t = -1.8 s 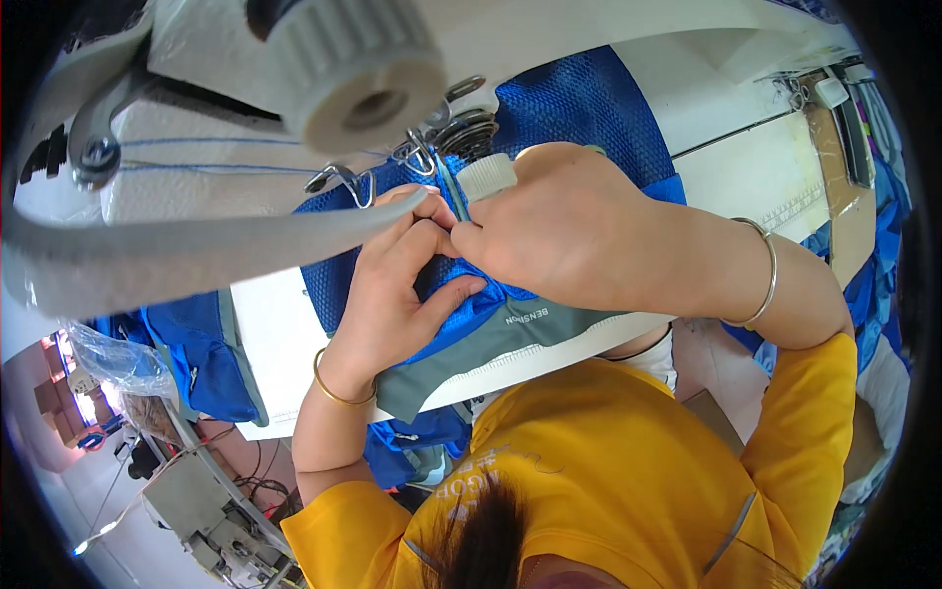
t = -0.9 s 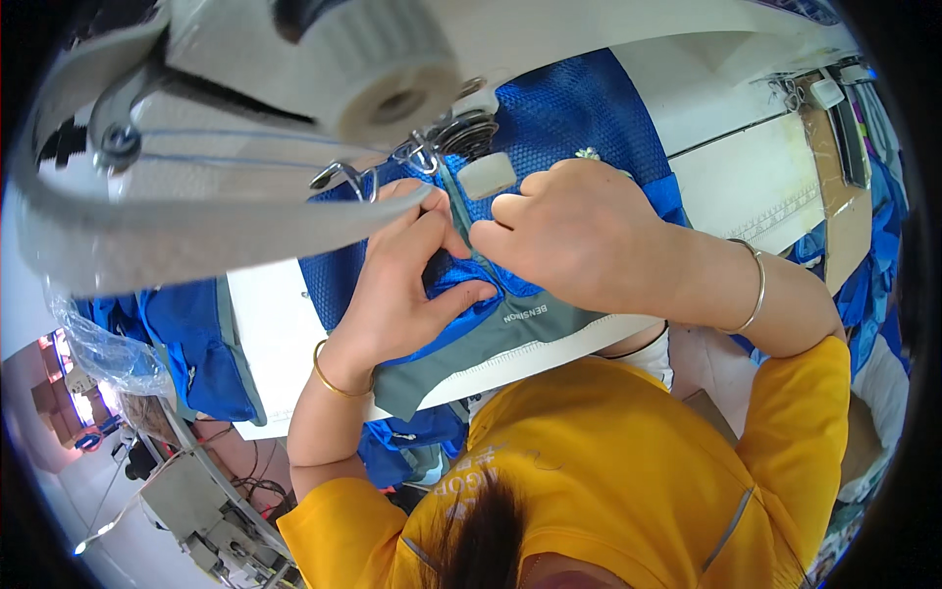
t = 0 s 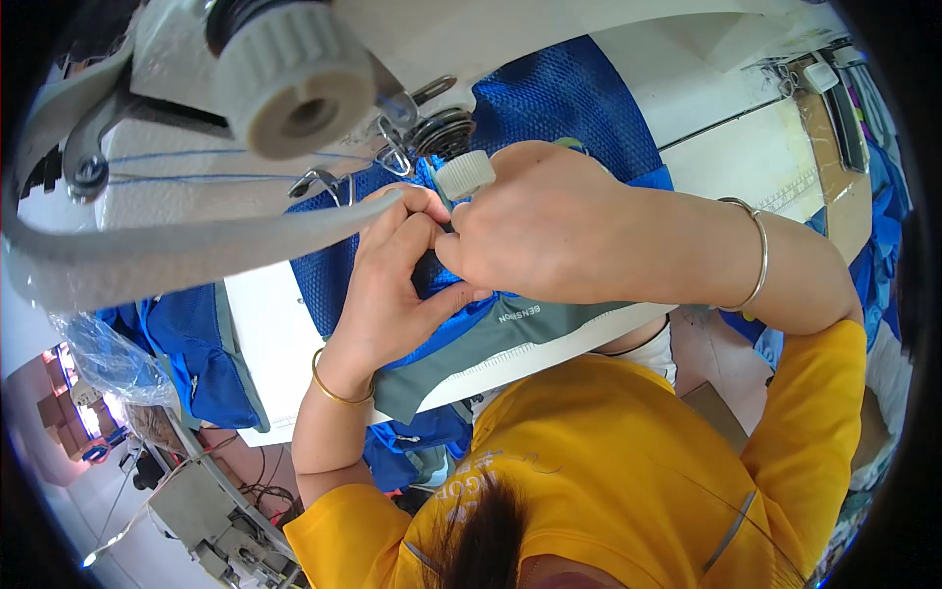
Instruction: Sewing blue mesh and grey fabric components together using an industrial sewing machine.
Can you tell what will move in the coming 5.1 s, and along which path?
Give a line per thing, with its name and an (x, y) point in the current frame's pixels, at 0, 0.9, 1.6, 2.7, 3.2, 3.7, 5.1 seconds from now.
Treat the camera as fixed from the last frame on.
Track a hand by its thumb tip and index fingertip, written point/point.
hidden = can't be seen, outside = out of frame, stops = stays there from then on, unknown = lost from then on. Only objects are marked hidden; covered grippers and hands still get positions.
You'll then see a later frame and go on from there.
blue mesh and grey fabric panel: (445, 268) (478, 237) (459, 264) (474, 230) (464, 246) (450, 255) (475, 229)
metal thread snips: hidden (530, 305) hidden (518, 305) hidden hidden (523, 331)
left hand: (484, 294)/(446, 256) (467, 290)/(446, 265) (467, 288)/(446, 260) (459, 290)/(446, 268) (457, 287)/(445, 261) (460, 287)/(447, 258) (467, 288)/(451, 255)
right hand: (502, 262)/(495, 251) (547, 289)/(529, 260) (489, 259)/(495, 250) (543, 285)/(489, 250) (501, 254)/(505, 240) (505, 263)/(499, 250) (545, 304)/(536, 281)

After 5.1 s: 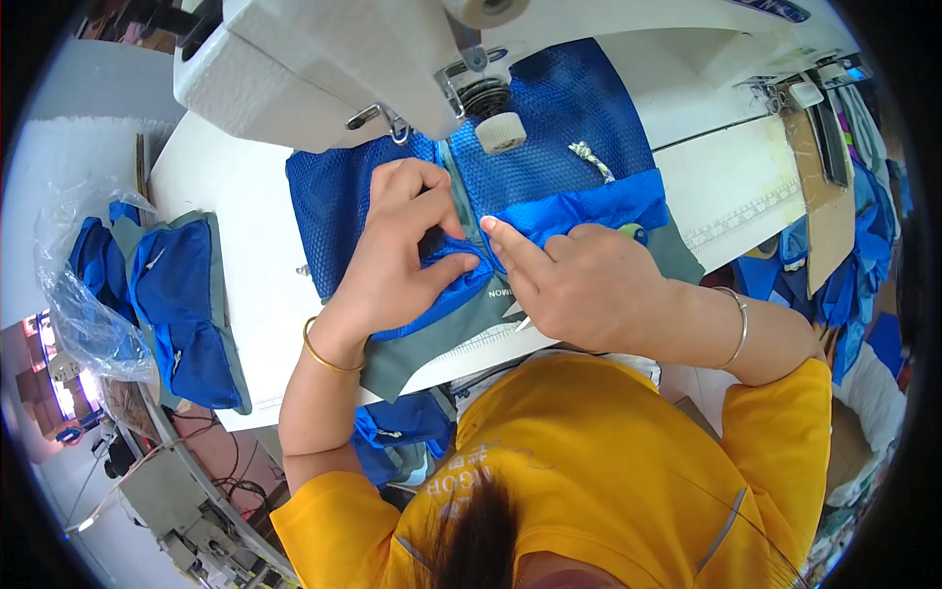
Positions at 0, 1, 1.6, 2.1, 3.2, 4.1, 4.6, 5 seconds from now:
blue mesh and grey fabric panel: (480, 214) (471, 224) (471, 226) (461, 234) (477, 224) (454, 229) (454, 228) (469, 226)
metal thread snips: (520, 315) hidden (484, 234) hidden (506, 263) hidden hidden (482, 240)
right hand: (541, 290)/(534, 268) (520, 233)/(511, 217) (517, 229)/(509, 215) (528, 247)/(512, 232) (520, 279)/(518, 242) (509, 249)/(508, 239) (507, 246)/(503, 237) (511, 233)/(500, 212)

